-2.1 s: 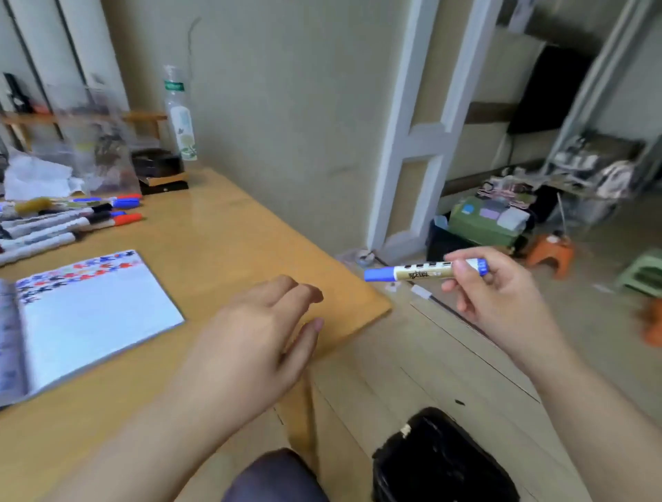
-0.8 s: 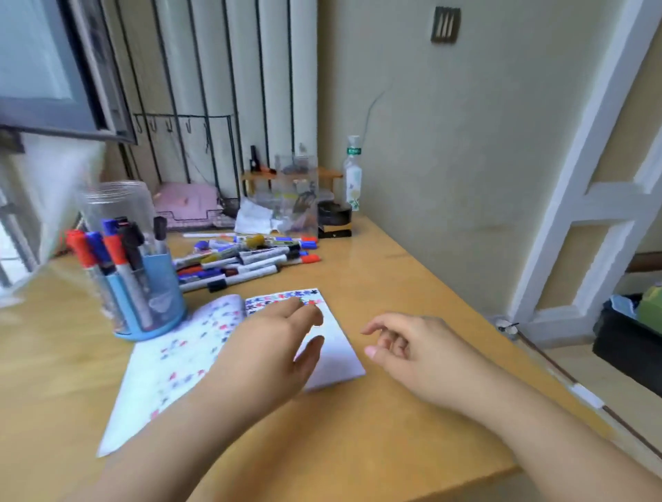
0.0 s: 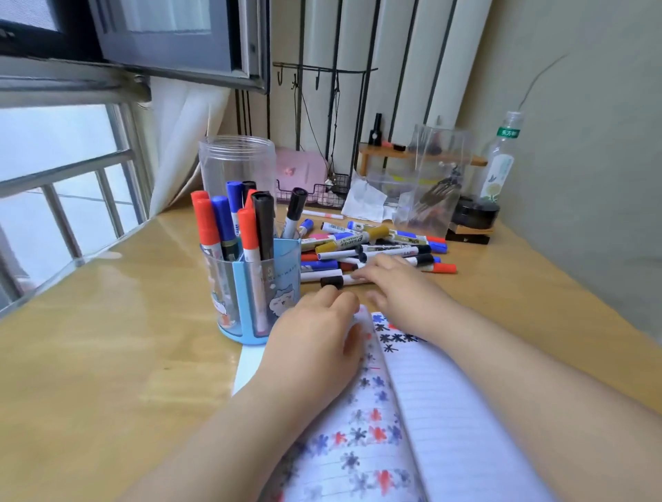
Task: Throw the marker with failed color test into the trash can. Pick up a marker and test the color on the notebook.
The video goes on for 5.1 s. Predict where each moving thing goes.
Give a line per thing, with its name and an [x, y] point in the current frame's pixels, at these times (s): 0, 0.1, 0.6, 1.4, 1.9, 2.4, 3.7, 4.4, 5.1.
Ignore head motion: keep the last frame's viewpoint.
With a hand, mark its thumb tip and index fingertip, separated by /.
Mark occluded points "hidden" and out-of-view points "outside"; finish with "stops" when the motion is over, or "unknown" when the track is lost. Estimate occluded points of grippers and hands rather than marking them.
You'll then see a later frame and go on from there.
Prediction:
white marker with black cap: [354, 278] [350, 281] [381, 295] [399, 354] [417, 345] [467, 341] [454, 322] [478, 314] [466, 322]
left hand: [357, 325]/[349, 323] [356, 327]/[349, 325] [364, 324]/[356, 320] [416, 362]/[401, 359] [426, 350]/[419, 368] [391, 337]/[376, 335] [396, 347]/[380, 342] [388, 328]/[385, 326] [428, 350]/[416, 355]
right hand: [365, 286]/[348, 268] [351, 282]/[338, 268] [371, 290]/[366, 280] [413, 367]/[413, 374] [430, 353]/[393, 331] [451, 331]/[447, 299] [414, 331]/[434, 344] [430, 313]/[441, 320] [441, 320]/[466, 336]

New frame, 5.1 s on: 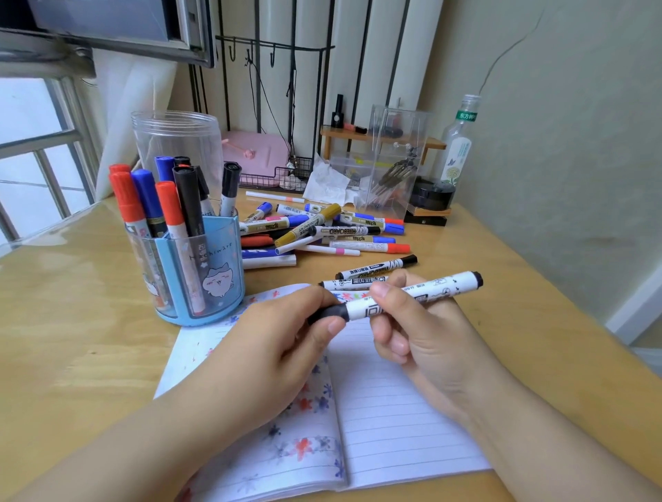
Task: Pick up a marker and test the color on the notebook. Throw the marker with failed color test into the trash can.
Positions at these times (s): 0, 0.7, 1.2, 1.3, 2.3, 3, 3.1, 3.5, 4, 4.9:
white marker with black cap: [403, 296] [371, 282] outside outside hidden hidden hidden hidden hidden hidden
white whiteboard marker with black cap: [354, 284] [354, 284] [354, 284] [354, 284] [354, 284] [354, 284] [354, 284] [368, 282] [383, 267] [377, 340]
left hand: [347, 319]/[343, 326] [324, 291]/[328, 299] outside/[618, 359] outside unknown
right hand: [366, 291]/[389, 306] [412, 254]/[399, 273] outside outside unknown

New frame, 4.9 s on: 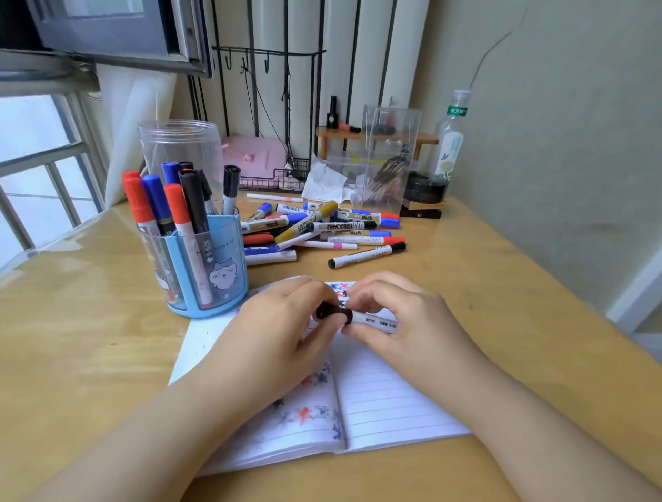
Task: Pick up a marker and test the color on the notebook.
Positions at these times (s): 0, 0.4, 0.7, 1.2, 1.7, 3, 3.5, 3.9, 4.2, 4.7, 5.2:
white whiteboard marker with black cap: [370, 321] [356, 322] [354, 329] [373, 341] [347, 338] [371, 345] [338, 333] [356, 342] [354, 334] [360, 344] [429, 386]
left hand: [344, 312]/[337, 311] [342, 323]/[333, 325] [343, 327]/[339, 344] [356, 337]/[341, 357] [343, 331]/[337, 349] [353, 339]/[336, 350] [356, 336]/[328, 355] [354, 341]/[344, 366] [352, 327]/[345, 341] [360, 341]/[351, 349] [441, 407]/[399, 403]
right hand: [339, 326]/[343, 312] [339, 319]/[332, 305] [336, 334]/[341, 332] [342, 341]/[343, 343] [344, 347]/[350, 351] [336, 349]/[328, 350] [351, 349]/[360, 357] [346, 352]/[358, 352] [336, 338]/[343, 334] [345, 341]/[345, 331] [415, 394]/[440, 390]

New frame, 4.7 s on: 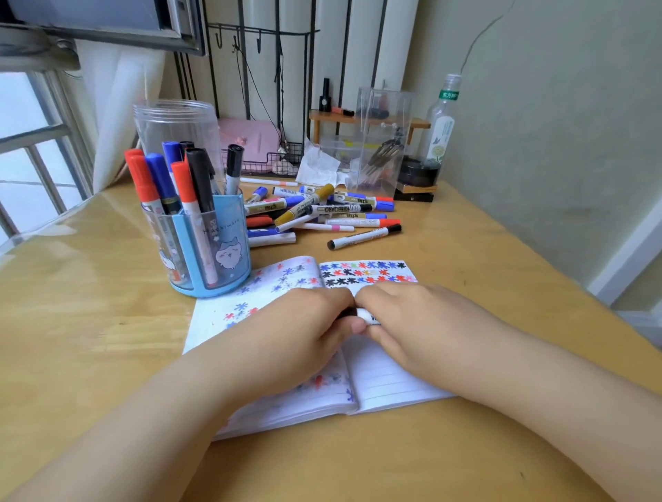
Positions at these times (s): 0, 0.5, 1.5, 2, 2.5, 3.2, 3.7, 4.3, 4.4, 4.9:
white whiteboard marker with black cap: [367, 316] [436, 346] [380, 351] [402, 368] [370, 340] [435, 291] [415, 286] [391, 241] [394, 248] [392, 252]
left hand: [368, 312]/[358, 321] [450, 362]/[410, 362] [397, 362]/[368, 375] [373, 374]/[335, 372] [373, 352]/[334, 364] [313, 334]/[284, 351] [339, 285]/[325, 295] [325, 303]/[324, 299] [326, 305]/[328, 302] [326, 307]/[330, 303]
right hand: [353, 313]/[352, 305] [422, 355]/[445, 352] [382, 364]/[404, 368] [369, 373]/[400, 388] [371, 350]/[385, 346] [415, 293]/[409, 293] [395, 242]/[390, 234] [350, 252]/[361, 263] [351, 258]/[364, 267] [353, 266]/[369, 276]

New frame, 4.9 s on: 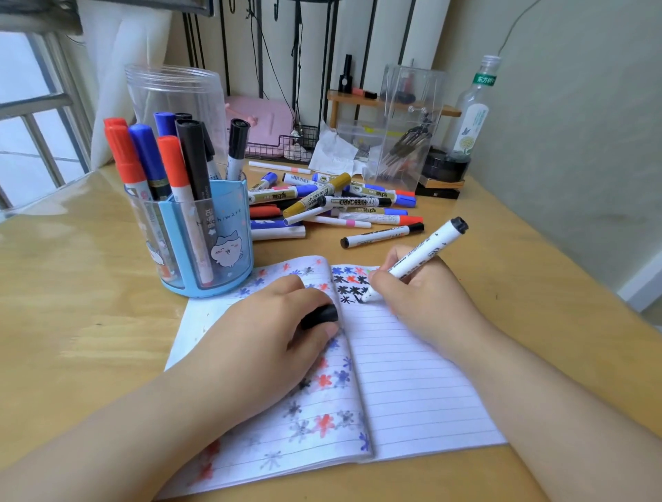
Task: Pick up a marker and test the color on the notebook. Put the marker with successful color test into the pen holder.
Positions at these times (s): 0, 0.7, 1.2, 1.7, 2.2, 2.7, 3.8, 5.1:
white whiteboard marker with black cap: [418, 258] [417, 258] [436, 252] [440, 241] [408, 255] [348, 244] [219, 174] [209, 201]
left hand: [338, 323]/[342, 315] [337, 323]/[341, 315] [335, 298]/[334, 308] [327, 286]/[335, 293] [337, 291]/[340, 294] [297, 254]/[301, 265] [215, 210]/[206, 217] [284, 275]/[281, 266]
right hand: [371, 271]/[389, 285] [367, 272]/[387, 286] [380, 260]/[395, 272] [392, 245]/[396, 254] [357, 258]/[376, 273] [336, 267]/[348, 283] [212, 172]/[236, 209] [286, 220]/[283, 217]

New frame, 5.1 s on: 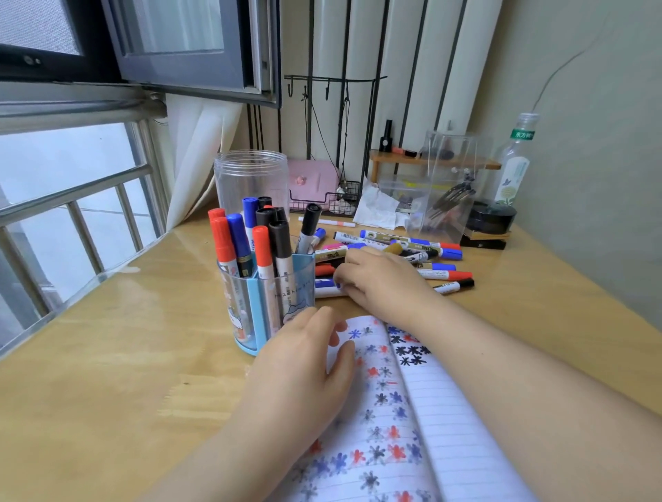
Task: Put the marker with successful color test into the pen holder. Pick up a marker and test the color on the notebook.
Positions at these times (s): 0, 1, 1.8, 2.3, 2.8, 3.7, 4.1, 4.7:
thin white pen with blue band: hidden [429, 398] [436, 411] [520, 361] [550, 343] [480, 333] stops
left hand: [352, 344]/[348, 334] [436, 415]/[404, 433] [447, 422]/[416, 449] [414, 385]/[381, 402] [420, 405]/[403, 410] [425, 424]/[420, 416] stops
right hand: [342, 281]/[339, 278] [428, 401]/[412, 395] [433, 414]/[422, 423] [509, 353]/[481, 328] [476, 337]/[480, 331] [429, 337]/[453, 355] stops

